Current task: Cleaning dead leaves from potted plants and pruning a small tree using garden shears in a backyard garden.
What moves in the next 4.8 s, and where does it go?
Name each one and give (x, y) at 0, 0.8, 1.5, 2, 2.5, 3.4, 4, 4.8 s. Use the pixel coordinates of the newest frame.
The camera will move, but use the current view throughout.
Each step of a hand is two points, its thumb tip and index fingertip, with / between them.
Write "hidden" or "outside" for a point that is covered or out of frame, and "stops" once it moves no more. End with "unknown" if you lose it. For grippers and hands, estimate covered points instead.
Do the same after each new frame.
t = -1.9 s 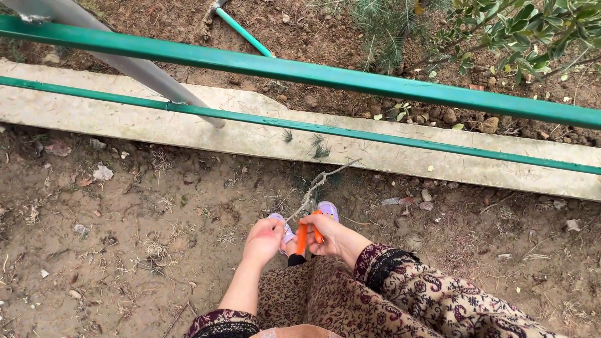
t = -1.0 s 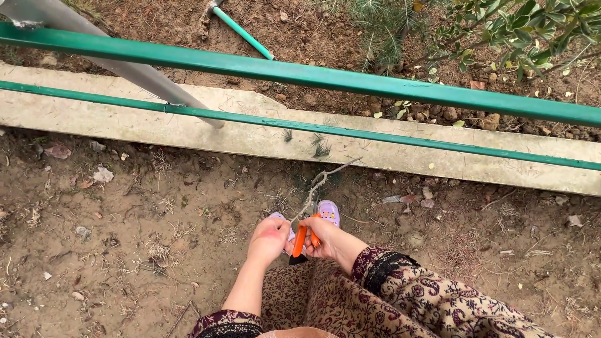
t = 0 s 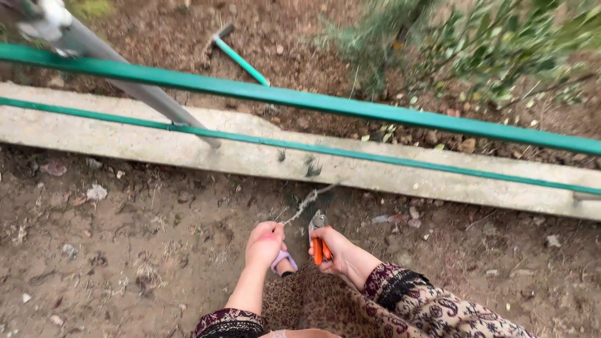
orange-handled pruning shears: (319, 239) (283, 155) (46, 176) outside outside outside outside outside
left hand: (284, 227)/(287, 245) (120, 164)/(125, 155) outside outside outside outside outside outside
right hand: (310, 237)/(310, 246) (284, 177)/(268, 186) (55, 202)/(49, 210) outside outside outside outside outside

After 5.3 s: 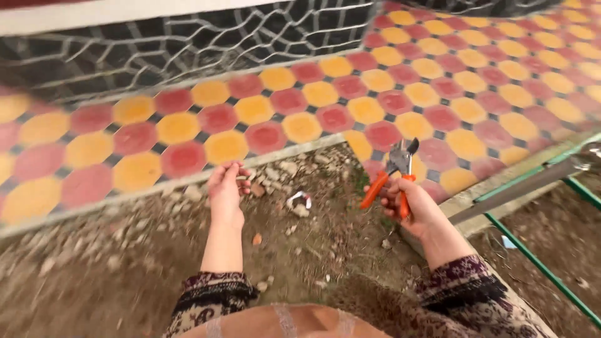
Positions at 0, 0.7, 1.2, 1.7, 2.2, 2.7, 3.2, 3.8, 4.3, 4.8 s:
orange-handled pruning shears: (397, 173) (423, 86) (432, 77) (450, 25) (497, 38) (551, 23) outside outside outside outside
left hand: (235, 167)/(240, 165) (317, 54)/(321, 55) (354, 32)/(357, 34) outside outside outside outside outside outside outside
right hand: (387, 187)/(378, 182) (414, 92)/(421, 100) (424, 78)/(415, 83) (440, 26)/(437, 31) (485, 38)/(483, 43) (542, 22)/(534, 28) outside outside outside outside

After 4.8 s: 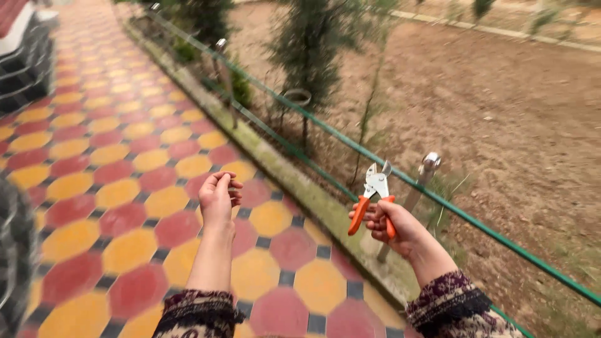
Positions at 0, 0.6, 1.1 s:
orange-handled pruning shears: (375, 196) (356, 107) (317, 78)
left hand: (227, 178)/(232, 177) (274, 73)/(278, 74) (258, 60)/(262, 60)
right hand: (373, 215)/(354, 207) (351, 115)/(342, 115) (313, 87)/(306, 87)

